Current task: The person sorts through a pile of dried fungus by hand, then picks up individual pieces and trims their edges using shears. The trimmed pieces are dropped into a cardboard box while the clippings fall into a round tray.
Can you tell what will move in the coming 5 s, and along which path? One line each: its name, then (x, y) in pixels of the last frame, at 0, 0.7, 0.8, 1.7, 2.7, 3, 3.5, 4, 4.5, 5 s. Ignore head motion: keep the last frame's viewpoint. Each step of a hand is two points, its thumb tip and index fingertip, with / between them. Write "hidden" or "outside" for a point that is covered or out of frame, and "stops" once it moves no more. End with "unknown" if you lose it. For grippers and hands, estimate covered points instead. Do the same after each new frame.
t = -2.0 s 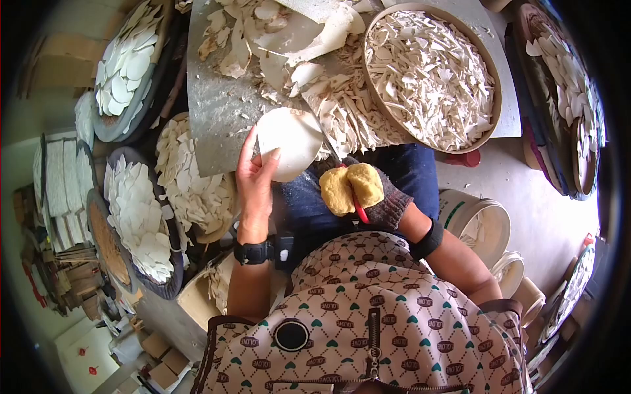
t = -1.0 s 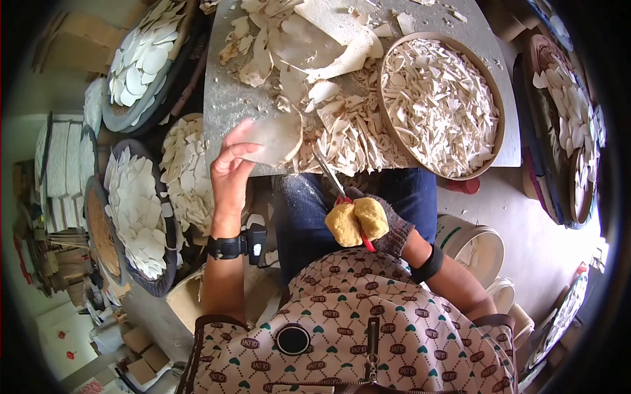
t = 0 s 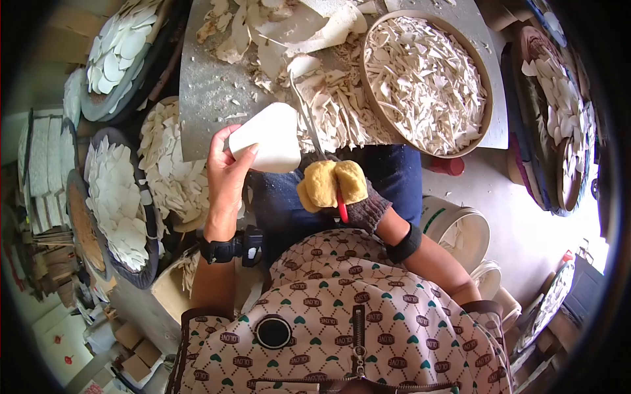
red shears with yellow padded handles: (325, 166) (322, 180) (320, 182) (322, 194) (328, 209) (344, 170) (320, 178) (321, 179) (322, 176) (323, 170)
large rounded white fungus slice: (268, 139) (254, 144) (251, 142) (169, 183) hidden hidden hidden hidden hidden hidden
small oval white fungus piece: (303, 67) (303, 67) (303, 67) hidden (303, 69) (293, 96) (284, 132) (285, 136) (287, 140) (290, 133)
left hand: (255, 146)/(240, 127) (252, 145)/(228, 126) (246, 144)/(225, 125) (154, 190)/(152, 176) (297, 69)/(292, 61) (287, 101)/(278, 94) (274, 132)/(272, 121) (279, 132)/(277, 121) (282, 137)/(278, 125) (289, 129)/(282, 121)
right hand: (333, 176)/(319, 171) (324, 196)/(315, 186) (334, 182)/(313, 189) (324, 227)/(319, 210) (329, 237)/(327, 210) (356, 180)/(338, 177) (333, 174)/(318, 176) (316, 197)/(310, 188) (330, 178)/(315, 175) (317, 194)/(311, 179)

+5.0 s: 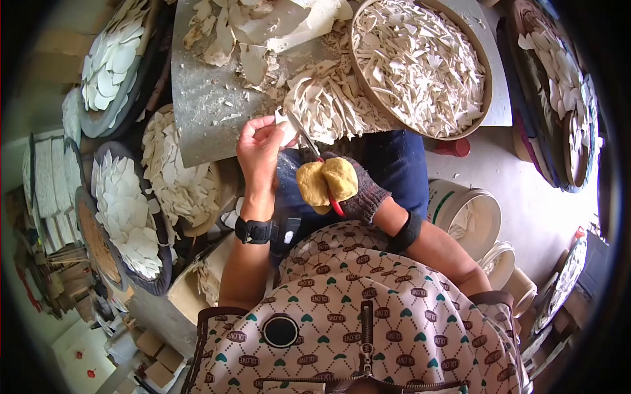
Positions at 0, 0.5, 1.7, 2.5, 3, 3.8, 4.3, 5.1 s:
red shears with yellow padded handles: (321, 164) (319, 160) (311, 175) (319, 169) (320, 161) (319, 162) (315, 157) (308, 164)
angular white fungus piece: (252, 65) (252, 65) (229, 101) (272, 127) (284, 131) (278, 128) (271, 125) (259, 138)
left hand: (283, 126)/(275, 119) (281, 122)/(281, 119) (219, 116)/(223, 108) (272, 130)/(266, 112) (279, 132)/(275, 115) (275, 129)/(274, 113) (266, 125)/(262, 110) (252, 135)/(249, 124)
right hand: (318, 189)/(310, 174) (319, 175)/(310, 169) (322, 173)/(308, 180) (324, 172)/(312, 172) (323, 168)/(312, 163) (320, 177)/(311, 170) (315, 177)/(302, 170) (309, 181)/(302, 175)

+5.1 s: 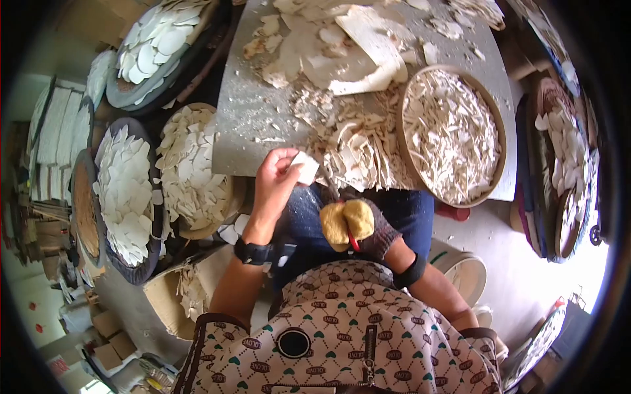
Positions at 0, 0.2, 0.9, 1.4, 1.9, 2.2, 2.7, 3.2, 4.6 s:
red shears with yellow padded handles: (341, 204) (341, 209) (342, 212) (321, 212) (337, 225) (349, 219) (352, 215) (336, 209) (345, 197)
angular white fungus piece: (305, 168) (210, 163) hidden hidden hidden hidden hidden hidden hidden
long flat fungus slice: (289, 58) (289, 58) (260, 58) (220, 135) hidden hidden hidden hidden hidden
ragged round fungus piece: (275, 76) (275, 76) (275, 76) (275, 76) (275, 76) (280, 71) (283, 107) (302, 161) (317, 157)
left hand: (299, 164)/(297, 152) (210, 162)/(209, 151) (236, 72)/(237, 70) (190, 169)/(194, 162) (195, 169)/(200, 162) (267, 71)/(257, 68) (260, 117)/(266, 108) (291, 171)/(279, 147) (314, 157)/(306, 146)
right hand: (339, 219)/(332, 211) (339, 225)/(332, 219) (351, 218)/(338, 216) (329, 222)/(317, 220) (340, 241)/(331, 237) (348, 235)/(342, 228) (349, 232)/(345, 218) (346, 209)/(331, 206) (338, 222)/(333, 203)

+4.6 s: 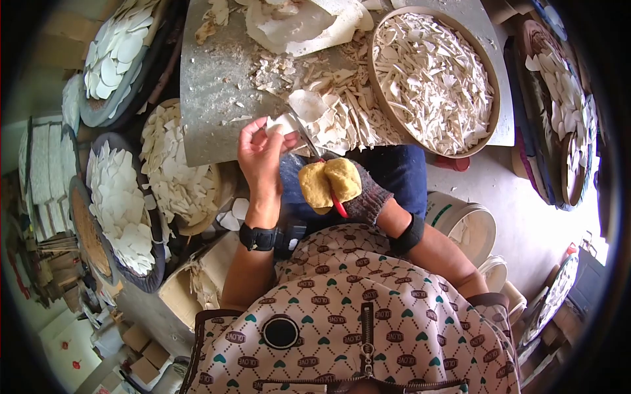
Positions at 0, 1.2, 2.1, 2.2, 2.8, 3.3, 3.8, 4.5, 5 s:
red shears with yellow padded handles: (323, 165) (310, 186) (323, 178) (321, 182) (315, 192) (320, 192) (315, 178) (316, 180) (317, 188)
small white fungus fragment: hidden hidden hidden (215, 14) (230, 113) (239, 127) (271, 140) (201, 213) hidden
left hand: (279, 128)/(270, 119) (169, 255)/(166, 249) (221, 12)/(207, 13) (216, 16)/(208, 16) (228, 110)/(225, 99) (230, 128)/(229, 119) (265, 141)/(263, 126) (199, 218)/(197, 210) (191, 58)/(192, 57)
right hand: (320, 194)/(311, 173) (311, 204)/(304, 201) (324, 197)/(315, 184) (324, 199)/(315, 188) (322, 205)/(310, 200) (322, 210)/(314, 202) (322, 174)/(309, 184) (317, 194)/(306, 196) (322, 203)/(313, 198)

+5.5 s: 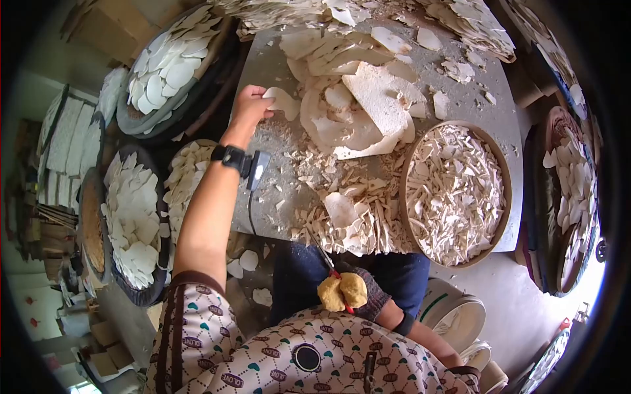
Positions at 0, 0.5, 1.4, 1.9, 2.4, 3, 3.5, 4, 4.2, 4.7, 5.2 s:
red shears with yellow padded handles: (337, 276) (336, 276) (333, 264) (335, 269) (337, 271) (334, 274) (334, 270) (333, 274) (326, 282) (337, 299) (329, 279)
curved white fungus piece: (282, 101) (292, 201) (310, 227) (312, 231) (315, 242) (307, 232) (307, 229) (309, 239) (250, 242) hidden hidden
small pale fungus offcut: hidden hidden hidden hidden hidden hidden hidden hidden hidden (320, 215) (281, 245)
left hand: (274, 99)/(270, 94) (275, 216)/(277, 202) (305, 234)/(301, 213) (308, 237)/(307, 219) (311, 246)/(312, 230) (301, 238)/(303, 224) (306, 235)/(303, 221) (306, 241)/(301, 231) (242, 241)/(240, 234) (318, 221)/(311, 220) (278, 246)/(278, 233)
right hand: (335, 289)/(331, 284) (345, 267)/(332, 278) (340, 270)/(331, 263) (335, 279)/(326, 271) (344, 273)/(330, 271) (336, 282)/(325, 280) (335, 280)/(325, 274) (326, 292)/(324, 284) (327, 303)/(325, 291) (330, 311)/(322, 294) (338, 283)/(324, 286)

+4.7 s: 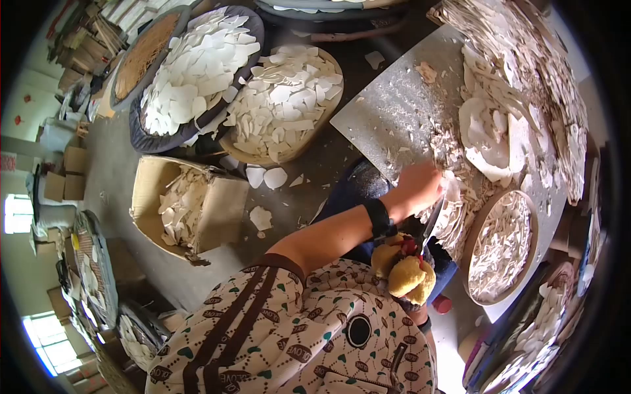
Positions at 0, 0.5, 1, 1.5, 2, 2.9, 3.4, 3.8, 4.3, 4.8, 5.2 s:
red shears with yellow padded handles: (416, 256) (412, 236) (400, 229) (407, 237) (397, 242) (408, 259) (404, 252) (411, 259) (399, 259) (405, 261) (417, 271)
small pale fungus offcut: (444, 181) (412, 179) (404, 181) (402, 186) (188, 202) hidden hidden hidden hidden hidden hidden
cream fungus flake: (450, 185) (450, 185) (450, 185) (450, 185) (450, 185) (432, 91) (450, 87) (492, 126) (337, 147) hidden hidden
brownish fungus scrap: (426, 73) (426, 73) (426, 73) (426, 73) (426, 73) (426, 73) (453, 77) (486, 136) (333, 154) hidden hidden
left hand: (440, 185)/(432, 180) (414, 178)/(413, 168) (402, 180)/(403, 166) (398, 184)/(397, 170) (217, 170)/(220, 163) (431, 82)/(429, 80) (450, 78)/(445, 75) (502, 131)/(497, 118) (347, 137)/(344, 130) (316, 119)/(319, 111) (484, 147)/(478, 135)
right hand: (403, 264)/(403, 244) (417, 244)/(403, 239) (394, 238)/(388, 233) (403, 244)/(392, 241) (388, 262)/(388, 247) (406, 255)/(402, 252) (404, 248)/(400, 242) (402, 265)/(404, 254) (402, 256)/(394, 254) (408, 253)/(401, 250) (412, 265)/(407, 253)

